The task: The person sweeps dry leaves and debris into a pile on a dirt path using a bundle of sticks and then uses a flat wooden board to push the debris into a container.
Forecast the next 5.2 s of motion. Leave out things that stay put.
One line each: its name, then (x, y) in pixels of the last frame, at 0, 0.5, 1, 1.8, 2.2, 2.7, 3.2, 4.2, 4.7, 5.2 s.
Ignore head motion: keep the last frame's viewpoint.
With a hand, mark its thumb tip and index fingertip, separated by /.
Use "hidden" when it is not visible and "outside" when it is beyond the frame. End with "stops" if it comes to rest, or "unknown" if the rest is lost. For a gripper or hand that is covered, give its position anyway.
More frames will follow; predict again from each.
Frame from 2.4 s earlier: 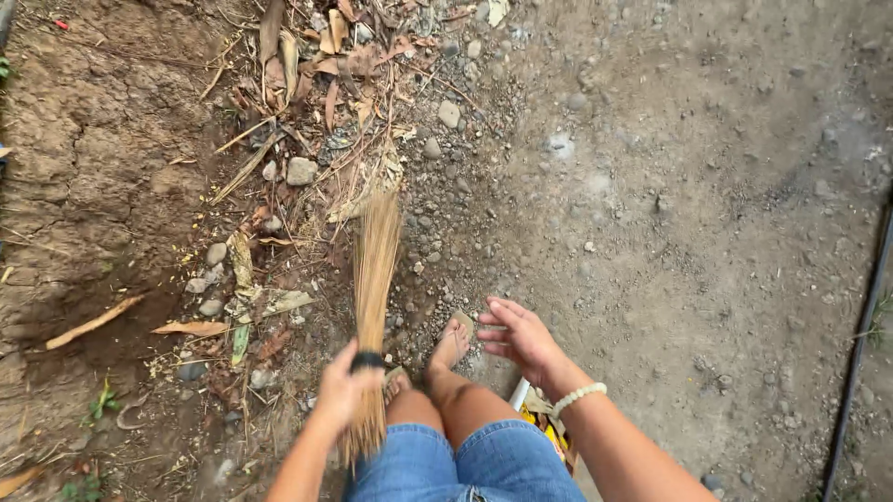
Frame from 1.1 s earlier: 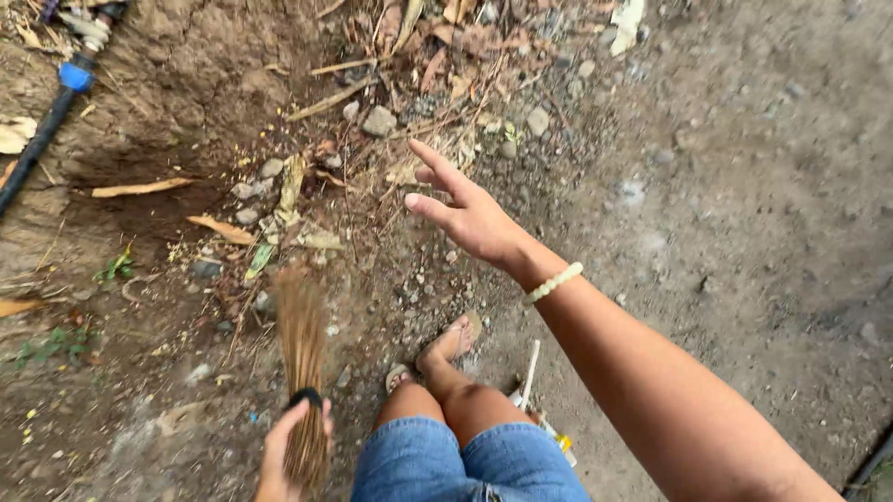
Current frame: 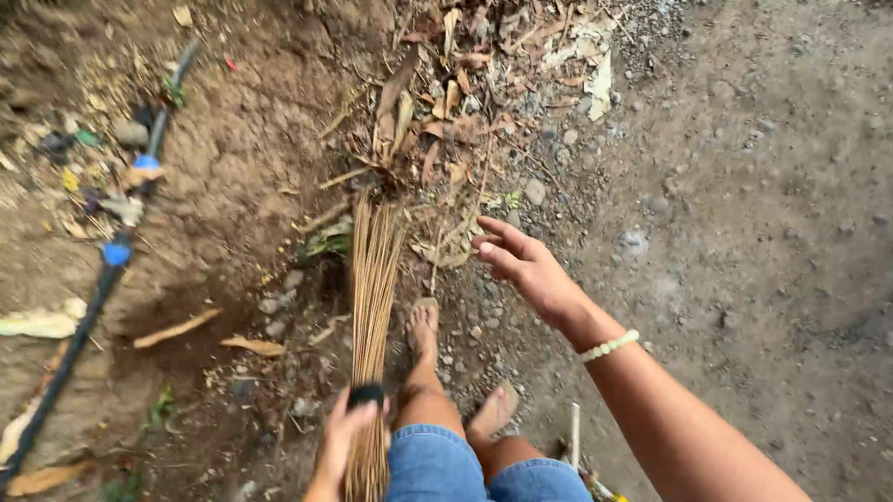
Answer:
stick broom with black band: (371, 351) (358, 238) (364, 181) (455, 319) (470, 223) (516, 191) (587, 171) (617, 61) outside outside
left hand: (373, 402)/(378, 380) (357, 272)/(363, 265) (366, 252)/(342, 209) (439, 378)/(433, 326) (474, 252)/(472, 242) (540, 223)/(518, 215) (573, 176)/(573, 188) (624, 102)/(614, 93) outside/(590, 3) outside/(660, 0)
right hand: (484, 248)/(478, 218) (447, 203)/(446, 183) (461, 197)/(459, 182) (506, 202)/(506, 187) (534, 145)/(536, 116) (650, 106)/(634, 86) (774, 115)/(749, 102) outside outside outside

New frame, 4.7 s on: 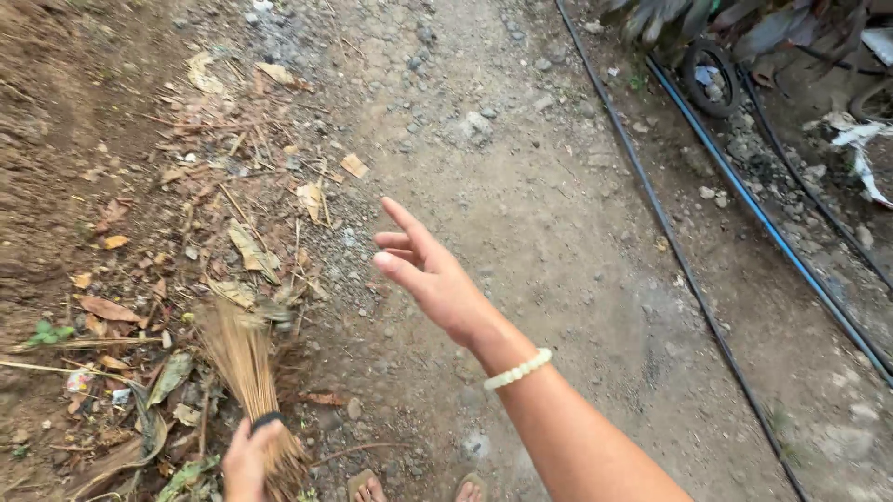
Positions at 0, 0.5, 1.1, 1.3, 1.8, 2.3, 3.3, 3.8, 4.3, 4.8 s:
stick broom with black band: (257, 396) (314, 364) (390, 283) (328, 276) (336, 157) (368, 119) (324, 77) (350, 51) (338, 30) (455, 3)
left hand: (268, 421)/(258, 417) (309, 376)/(320, 376) (381, 296)/(393, 306) (346, 292)/(339, 292) (330, 167)/(339, 175) (369, 124)/(375, 129) (368, 91)/(332, 94) (385, 61)/(360, 68) (362, 38)/(346, 50) (464, 11)/(446, 17)
right hand: (378, 257)/(388, 200) (359, 193)/(363, 137) (422, 127)/(408, 107) (434, 120)/(420, 106) (381, 60)/(374, 56) (354, 31)/(350, 33) outside outside outside outside

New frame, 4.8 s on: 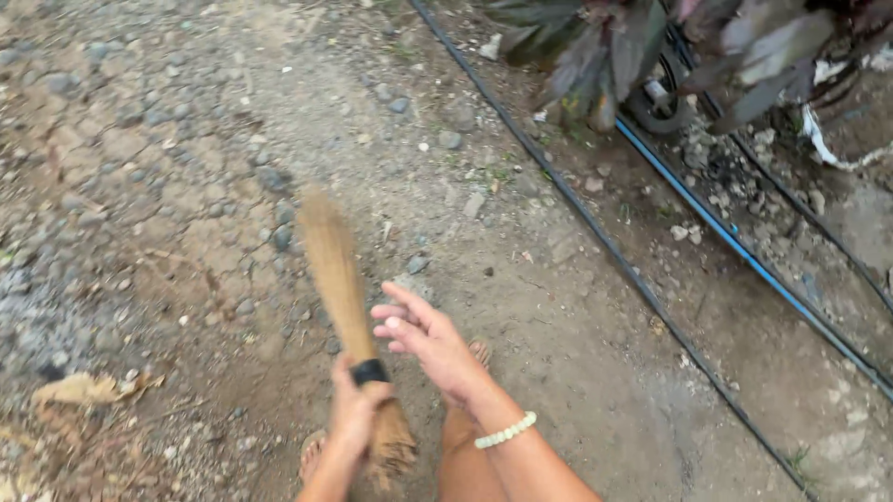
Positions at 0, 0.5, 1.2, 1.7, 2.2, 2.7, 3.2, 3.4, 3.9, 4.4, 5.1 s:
stick broom with black band: (354, 335) (612, 309) (524, 248) (529, 227) (561, 324) (562, 484) outside outside outside outside outside
left hand: (390, 387)/(348, 352) (579, 304)/(569, 297) (519, 251)/(524, 263) (535, 256)/(505, 228) (542, 328)/(541, 309) (543, 486)/(546, 444) outside outside outside outside outside
right hand: (393, 324)/(389, 287) (596, 235)/(583, 214) (678, 210)/(673, 196) (725, 227)/(732, 222) (682, 348)/(689, 346) outside outside outside outside outside outside

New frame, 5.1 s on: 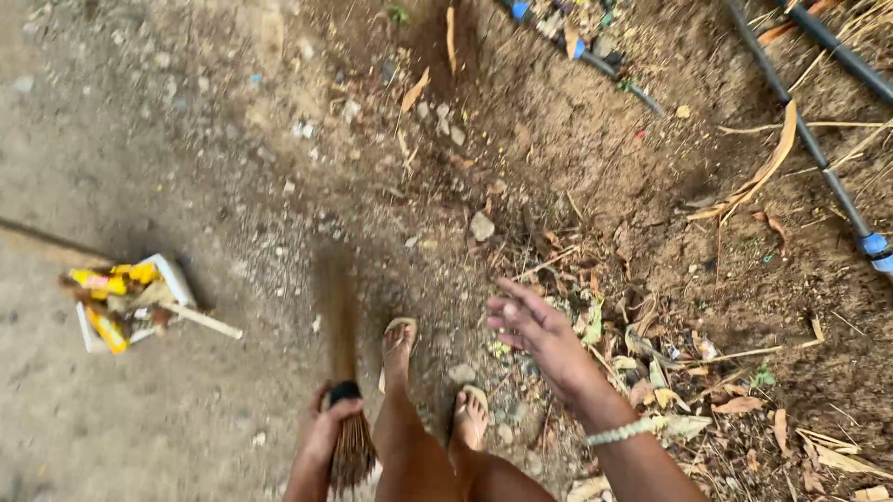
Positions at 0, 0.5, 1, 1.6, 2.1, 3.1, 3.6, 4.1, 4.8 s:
stick broom with black band: (343, 365) (409, 265) (448, 218) (514, 241) (533, 290) (576, 261) (549, 365) (555, 411) outside
left hand: (364, 399)/(350, 376) (373, 308)/(381, 284) (440, 250)/(447, 246) (516, 281)/(514, 272) (539, 327)/(533, 321) (576, 287)/(559, 275) (526, 399)/(516, 363) (539, 436)/(531, 438) outside
right hand: (513, 304)/(502, 278) (476, 207)/(475, 199) (497, 183)/(495, 176) (545, 212)/(542, 206) (628, 296)/(618, 280) (764, 360)/(741, 336) (733, 352)/(711, 328) (739, 377)/(721, 344) outside

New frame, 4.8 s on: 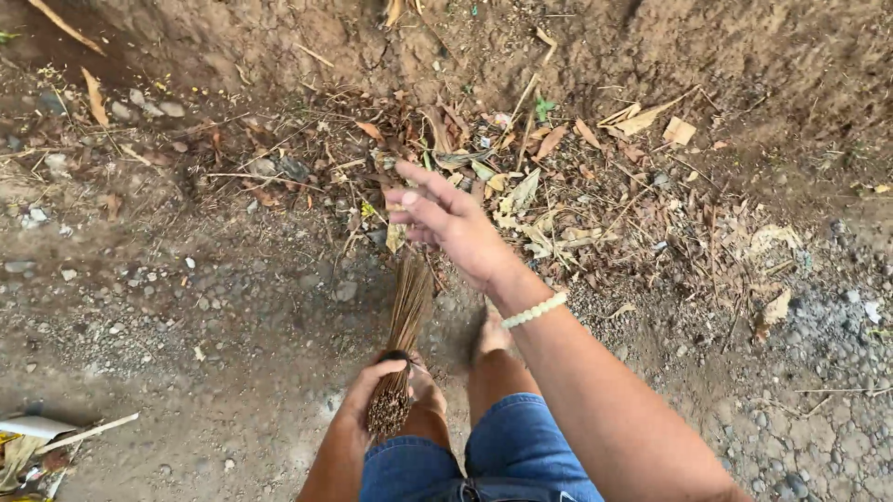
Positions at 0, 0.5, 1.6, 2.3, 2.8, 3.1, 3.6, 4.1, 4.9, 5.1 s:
stick broom with black band: (402, 342) (486, 336) (573, 348) (615, 293) (605, 309) (618, 262) (551, 184) (309, 336) (307, 283) (281, 284)
left hand: (400, 361)/(407, 359) (498, 362)/(490, 361) (588, 388)/(575, 364) (629, 321)/(607, 310) (609, 354)/(581, 313) (620, 341)/(596, 269) (552, 334)/(483, 288) (379, 438)/(335, 401) (325, 276)/(343, 276) (303, 283)/(314, 280)
right hand: (414, 198)/(402, 168) (649, 124)/(631, 89) (727, 199)/(702, 178) (744, 226)/(722, 207) (719, 222)/(699, 209) (649, 211)/(650, 203) (537, 218)/(521, 220) (319, 304)/(336, 269) (228, 183)/(231, 182) (194, 147)/(197, 150)

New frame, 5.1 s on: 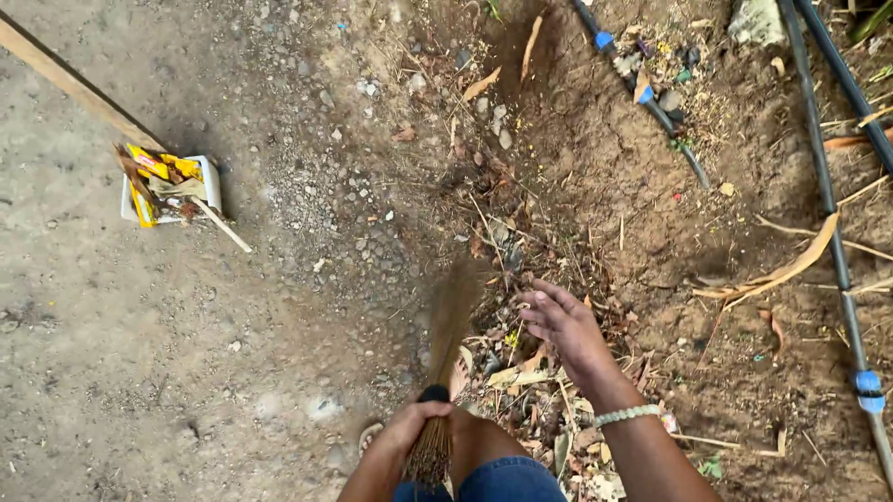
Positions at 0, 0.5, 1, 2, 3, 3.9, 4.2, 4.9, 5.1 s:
stick broom with black band: (440, 374) (443, 319) (365, 199) (270, 70) outside outside outside outside outside
left hand: (454, 402)/(457, 400) (432, 364)/(434, 352) (392, 213)/(390, 225) (278, 86)/(275, 100) outside outside outside outside outside
right hand: (541, 295)/(532, 281) (512, 238)/(501, 230) (451, 127)/(449, 126) outside outside outside outside outside outside

